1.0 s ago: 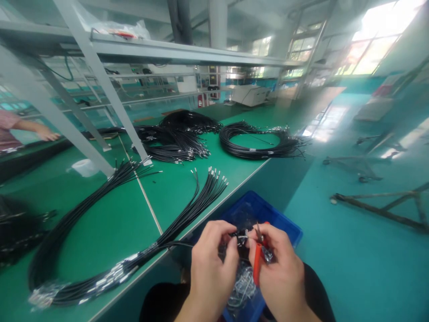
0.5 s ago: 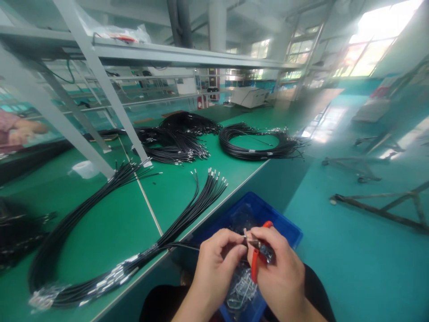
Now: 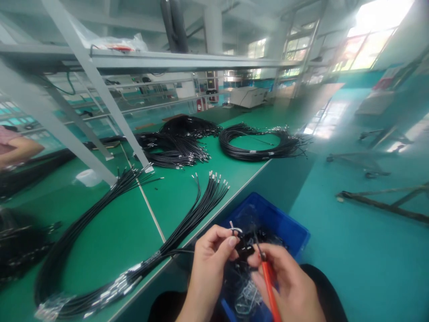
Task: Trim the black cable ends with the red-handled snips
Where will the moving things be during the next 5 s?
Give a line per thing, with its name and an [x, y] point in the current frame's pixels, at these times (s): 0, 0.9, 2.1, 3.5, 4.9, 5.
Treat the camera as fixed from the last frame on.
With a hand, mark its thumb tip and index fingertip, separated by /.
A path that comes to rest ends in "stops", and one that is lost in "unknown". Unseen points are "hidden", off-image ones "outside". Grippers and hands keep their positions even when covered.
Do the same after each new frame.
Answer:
red-handled snips: [266, 271] [269, 268] [285, 253] [277, 269] [290, 245] [299, 249]
black cable: [185, 251] [193, 250] [199, 250] [191, 250] hidden hidden
left hand: [236, 238]/[235, 240] [244, 241]/[246, 243] [250, 248]/[255, 255] [245, 244]/[244, 251] [258, 233]/[266, 231] [268, 244]/[279, 243]
right hand: [254, 267]/[254, 252] [254, 264]/[251, 264] [266, 245]/[272, 234] [264, 269]/[256, 269] [269, 241]/[272, 229] [273, 242]/[278, 228]

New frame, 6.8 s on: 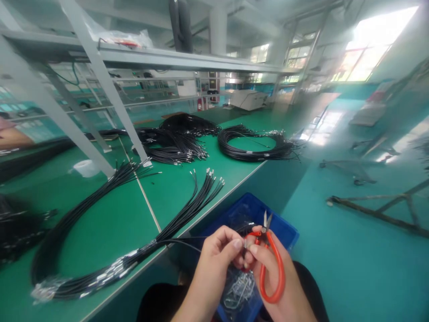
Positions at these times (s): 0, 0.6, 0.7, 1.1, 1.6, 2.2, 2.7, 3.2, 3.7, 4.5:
red-handled snips: [268, 248] [269, 246] [268, 246] [268, 244] [266, 241] [265, 241] [254, 255] [254, 269] [250, 263] [256, 264]
left hand: [243, 239]/[243, 250] [245, 238]/[242, 245] [242, 236]/[242, 243] [232, 237]/[239, 232] [242, 246]/[244, 253] [240, 248]/[237, 254] [245, 250]/[238, 256] [232, 235]/[229, 237] [239, 240]/[237, 242] [239, 240]/[239, 244]
right hand: [251, 240]/[255, 234] [252, 238]/[255, 232] [251, 238]/[254, 233] [253, 235]/[256, 228] [252, 232]/[253, 226] [245, 233]/[253, 224] [244, 241]/[246, 230] [238, 276]/[240, 260] [233, 260]/[235, 257] [240, 263]/[241, 264]

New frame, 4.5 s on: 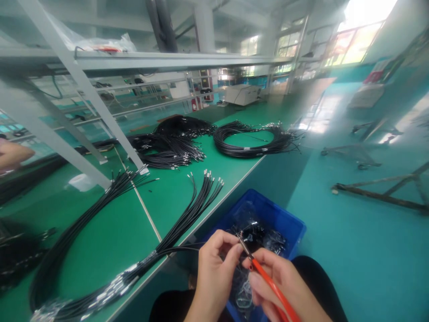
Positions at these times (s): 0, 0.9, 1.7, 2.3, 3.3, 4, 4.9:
red-handled snips: [260, 270] [273, 249] [258, 272] [263, 266] [271, 250] [277, 250] [265, 269]
left hand: [241, 245]/[241, 249] [247, 252]/[249, 260] [239, 244]/[237, 246] [240, 244]/[241, 247] [248, 254]/[246, 262] [247, 253]/[250, 264] [240, 246]/[232, 251]
right hand: [243, 271]/[245, 271] [251, 238]/[260, 228] [234, 270]/[240, 268] [242, 259]/[247, 256] [252, 243]/[257, 231] [260, 238]/[263, 231] [253, 281]/[246, 272]

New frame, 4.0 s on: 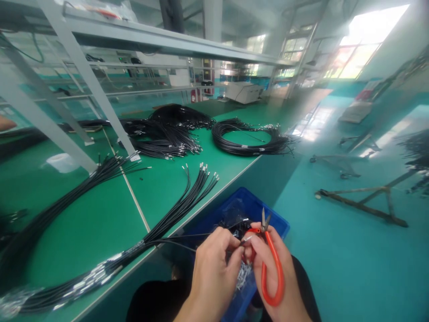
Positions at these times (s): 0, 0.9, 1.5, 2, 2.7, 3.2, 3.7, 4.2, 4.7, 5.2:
red-handled snips: [268, 247] [256, 264] [258, 269] [282, 250] [221, 270] [275, 237] [274, 234] [271, 235] [260, 241] [258, 240]
black cable: [184, 246] [173, 245] [174, 243] [186, 252] hidden hidden hidden hidden hidden hidden
black cable: hidden hidden hidden hidden [189, 217] [177, 241] [181, 244] [180, 243] [182, 241] [177, 243]
left hand: [238, 248]/[241, 259] [232, 241]/[224, 246] [228, 239]/[224, 246] [246, 270]/[247, 271] [187, 221]/[191, 219] [238, 237]/[244, 244] [240, 245]/[240, 255] [239, 246]/[236, 256] [243, 239]/[241, 240] [238, 236]/[236, 241]
right hand: [253, 234]/[255, 227] [243, 276]/[237, 267] [242, 274]/[244, 264] [262, 247]/[261, 235] [219, 269]/[216, 263] [257, 227]/[261, 217] [258, 225]/[266, 214] [253, 226]/[261, 214] [242, 232]/[250, 221] [245, 231]/[246, 223]

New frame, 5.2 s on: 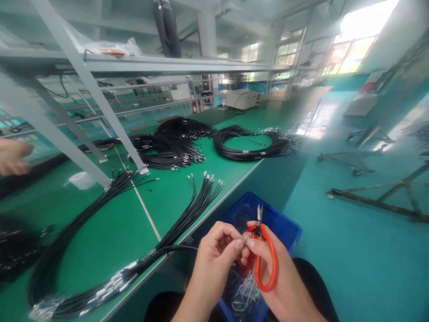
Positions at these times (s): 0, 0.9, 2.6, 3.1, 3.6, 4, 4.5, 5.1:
red-handled snips: [262, 242] [265, 237] hidden hidden [251, 269] [250, 264] [252, 266] [255, 265]
black cable: [186, 248] [185, 249] hidden [178, 260] [176, 249] [182, 247] stops
left hand: [242, 238]/[240, 243] [240, 247]/[238, 254] unknown

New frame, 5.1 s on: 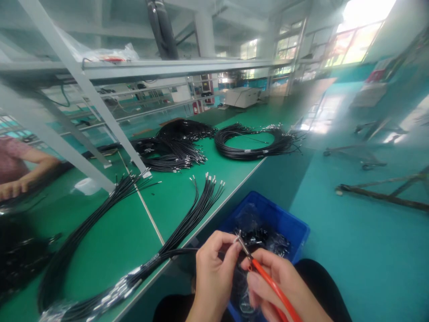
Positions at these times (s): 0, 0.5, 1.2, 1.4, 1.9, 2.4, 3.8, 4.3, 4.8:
red-handled snips: [259, 270] [275, 265] [272, 254] [280, 267] [273, 269] [271, 281] [227, 264] [240, 262] [254, 259]
left hand: [237, 242]/[241, 249] [240, 243]/[244, 246] [243, 249]/[242, 257] [241, 245]/[238, 251] [243, 248]/[236, 253] [240, 245]/[235, 249] [182, 235]/[183, 237] [184, 235]/[181, 231] [193, 211]/[194, 205]
right hand: [243, 271]/[244, 272] [252, 269]/[258, 250] [252, 252]/[259, 234] [271, 278]/[256, 259] [260, 279]/[252, 272] [257, 300]/[256, 282] [221, 256]/[219, 246] unknown

